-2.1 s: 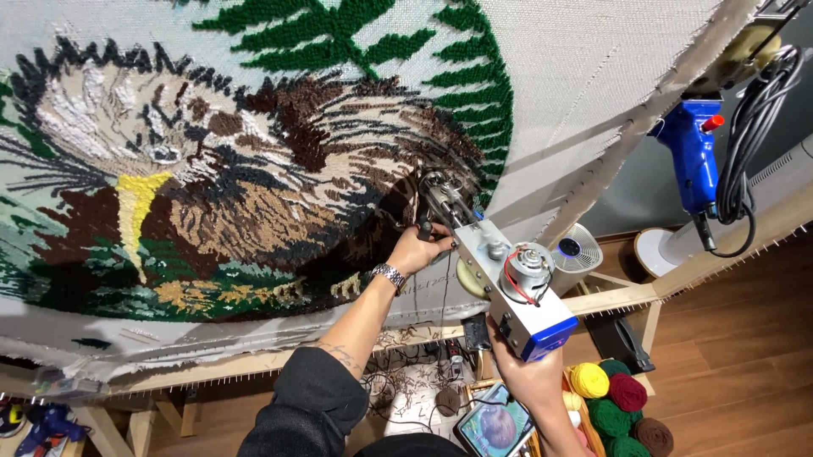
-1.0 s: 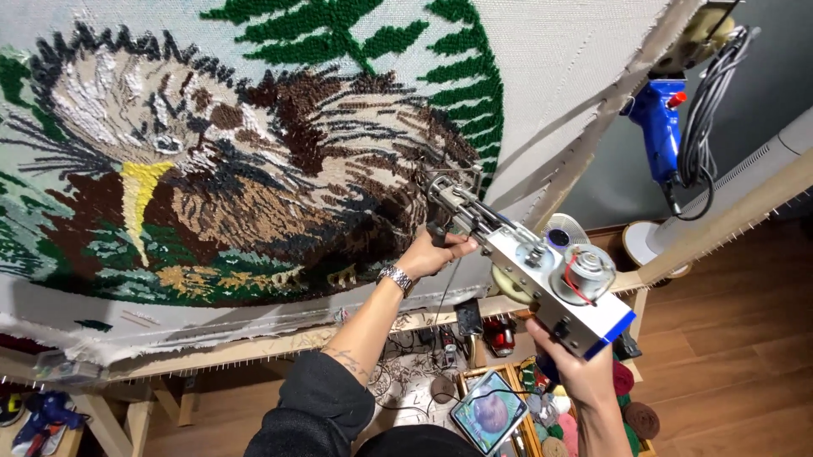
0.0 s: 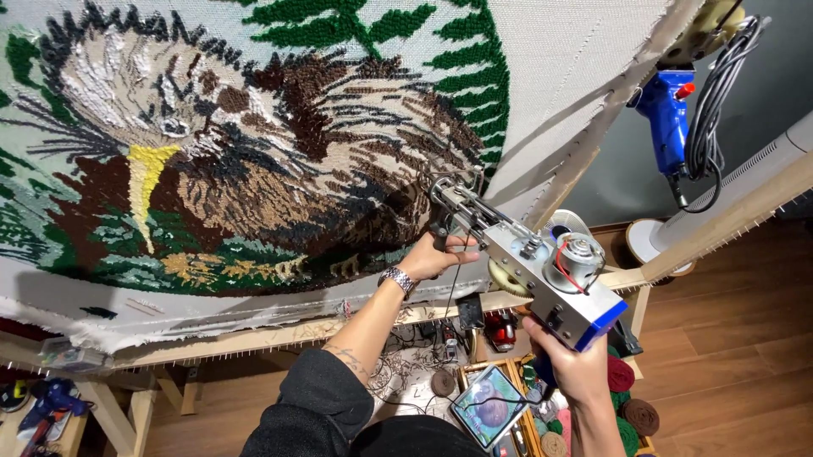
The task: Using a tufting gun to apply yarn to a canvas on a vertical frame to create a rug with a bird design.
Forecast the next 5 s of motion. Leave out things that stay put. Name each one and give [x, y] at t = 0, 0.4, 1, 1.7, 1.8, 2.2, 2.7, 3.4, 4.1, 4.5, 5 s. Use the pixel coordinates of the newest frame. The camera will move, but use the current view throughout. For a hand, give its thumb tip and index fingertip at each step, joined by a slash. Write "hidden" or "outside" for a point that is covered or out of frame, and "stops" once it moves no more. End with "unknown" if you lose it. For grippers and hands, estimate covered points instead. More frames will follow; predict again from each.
silver and blue tufting gun: [531, 264] [509, 243] [502, 242] [529, 259] [538, 263] [551, 278] [535, 271] [506, 241] [516, 249] [543, 274] [569, 285]
left hand: [479, 256]/[477, 246] [464, 230]/[462, 225] [451, 213]/[451, 211] [475, 234]/[472, 241] [480, 237]/[477, 243] [487, 262]/[488, 251] [477, 261]/[476, 250] [459, 221]/[457, 221] [466, 224]/[456, 213] [481, 239]/[463, 214] [493, 244]/[493, 237]
right hand: [527, 325]/[553, 294] [496, 297]/[523, 262] [486, 291]/[498, 271] [521, 320]/[536, 302] [529, 328]/[550, 305] [541, 341]/[557, 331] [526, 335]/[543, 319] [492, 295]/[512, 278] [508, 307]/[527, 284] [533, 340]/[545, 329] [553, 353]/[569, 340]

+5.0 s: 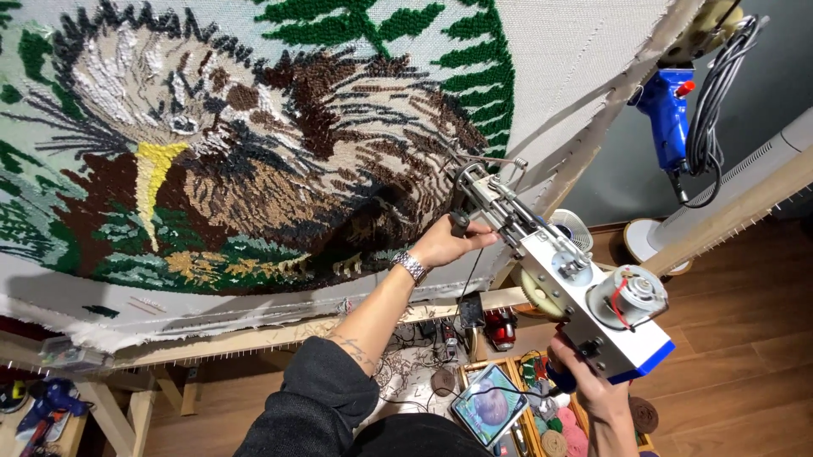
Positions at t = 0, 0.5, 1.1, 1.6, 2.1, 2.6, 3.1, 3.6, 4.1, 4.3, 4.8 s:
silver and blue tufting gun: [572, 279] [580, 284] [579, 286] [575, 285] [556, 285] [545, 271] [518, 249] [502, 242] [509, 241] [526, 246] [558, 272]
left hand: [496, 239]/[496, 233] [428, 170]/[435, 174] [444, 199]/[444, 191] [447, 242]/[450, 216] [491, 259]/[489, 267] [487, 262]/[486, 264] [478, 236]/[463, 243] [469, 213]/[449, 222] [466, 210]/[448, 219] [471, 219]/[460, 211] [489, 242]/[490, 241]
right hand: [556, 346]/[571, 334] [564, 353]/[581, 334] [565, 357]/[581, 339] [563, 356]/[578, 337] [550, 354]/[563, 341] [540, 337]/[553, 326] [512, 305]/[526, 286] [493, 303]/[519, 281] [496, 297]/[517, 277] [515, 306]/[533, 284] [548, 341]/[561, 334]

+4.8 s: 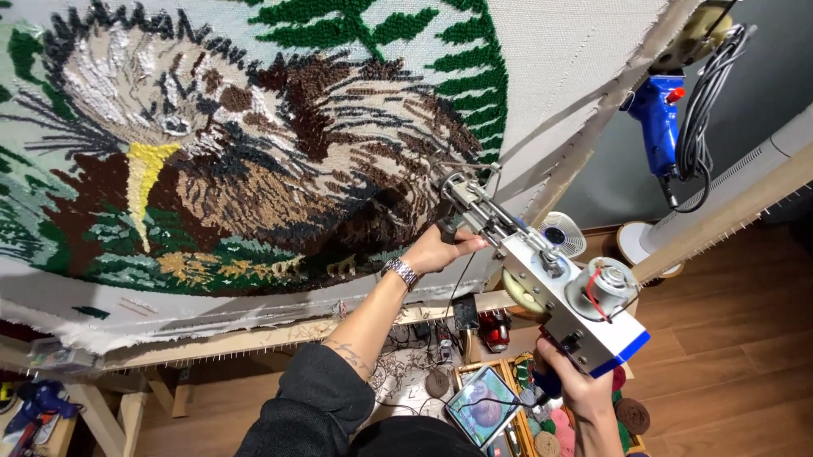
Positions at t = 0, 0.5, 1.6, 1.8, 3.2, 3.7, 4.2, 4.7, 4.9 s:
silver and blue tufting gun: [551, 274] [572, 285] [542, 279] [537, 276] [512, 239] [541, 260] [549, 277] [522, 265] [510, 254]
left hand: [484, 244]/[484, 243] [431, 179]/[450, 186] [484, 256]/[484, 265] [482, 261]/[483, 258] [463, 208]/[461, 215] [478, 232]/[465, 246] [489, 254]/[491, 250] [472, 250]/[468, 245] [465, 237]/[462, 232]
right hand: [541, 344]/[554, 336] [559, 356]/[573, 328] [538, 347]/[550, 339] [535, 343]/[546, 332] [496, 289]/[509, 271] [533, 325]/[548, 308] [541, 347]/[549, 337] [516, 327]/[531, 304] [502, 310]/[520, 282]

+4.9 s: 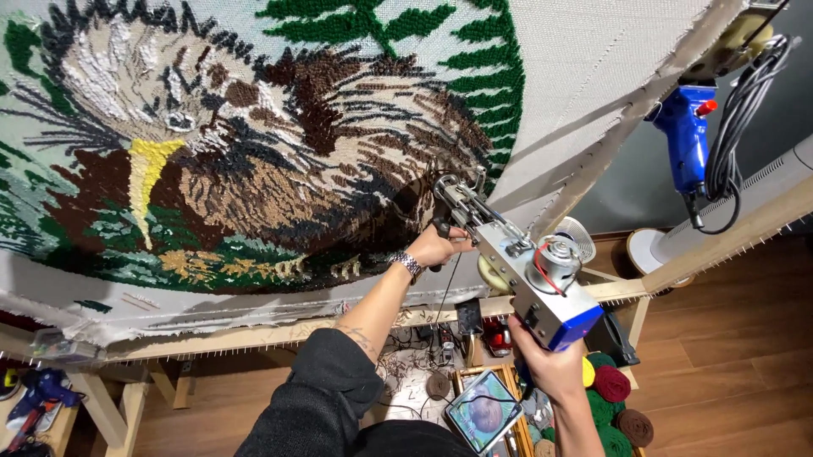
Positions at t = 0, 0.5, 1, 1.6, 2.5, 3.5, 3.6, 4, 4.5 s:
silver and blue tufting gun: [521, 265] [515, 253] [514, 249] [562, 297] [520, 267] [518, 260] [520, 261] [555, 290] [588, 303]
left hand: [475, 244]/[471, 238] [467, 224]/[464, 225] [469, 220]/[459, 208] [497, 253]/[490, 262] [475, 245]/[471, 237] [470, 224]/[462, 217] [475, 229]/[463, 216] [490, 251]/[483, 255] [507, 263]/[507, 262]
right hand: [512, 325]/[531, 295] [500, 303]/[519, 279] [501, 302]/[518, 282] [549, 362]/[569, 340] [511, 325]/[527, 301] [502, 313]/[518, 291] [507, 317]/[526, 293] [545, 352]/[562, 330] [571, 369]/[605, 328]

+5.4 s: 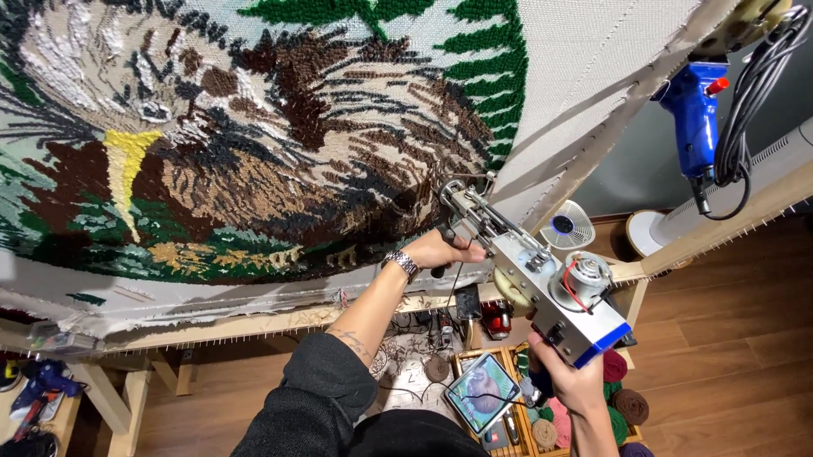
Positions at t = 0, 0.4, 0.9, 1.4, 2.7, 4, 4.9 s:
silver and blue tufting gun: [541, 275] [514, 258] [507, 246] [507, 244] [578, 287] [569, 310] [457, 310]
left hand: [482, 257]/[482, 254] [471, 228]/[460, 235] [465, 213]/[459, 211] [464, 211]/[466, 210] [504, 243]/[499, 240] [494, 277]/[490, 254] [402, 288]/[403, 288]
right hand: [532, 342]/[545, 329] [507, 320]/[526, 293] [498, 306]/[513, 284] [496, 303]/[508, 283] [559, 356]/[579, 346] [561, 383]/[579, 365] [487, 393]/[496, 345]

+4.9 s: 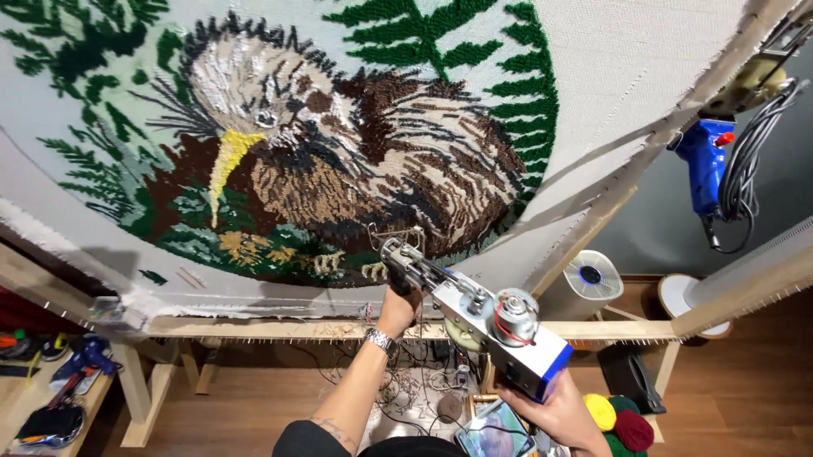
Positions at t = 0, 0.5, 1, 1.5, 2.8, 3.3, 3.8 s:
silver and blue tufting gun: [480, 317] [475, 321] [498, 345] [520, 365] [537, 344] [541, 337] [516, 327]
left hand: [431, 294]/[432, 295] [416, 293]/[413, 300] [433, 317]/[432, 323] [448, 336]/[444, 345] [456, 310]/[449, 307] [462, 296]/[455, 290] [439, 290]/[431, 282]
right hand: [502, 392]/[514, 353] [484, 389]/[518, 360] [513, 419]/[531, 375] [539, 447]/[544, 410] [542, 428]/[559, 404] [539, 409]/[552, 397] [512, 389]/[518, 387]

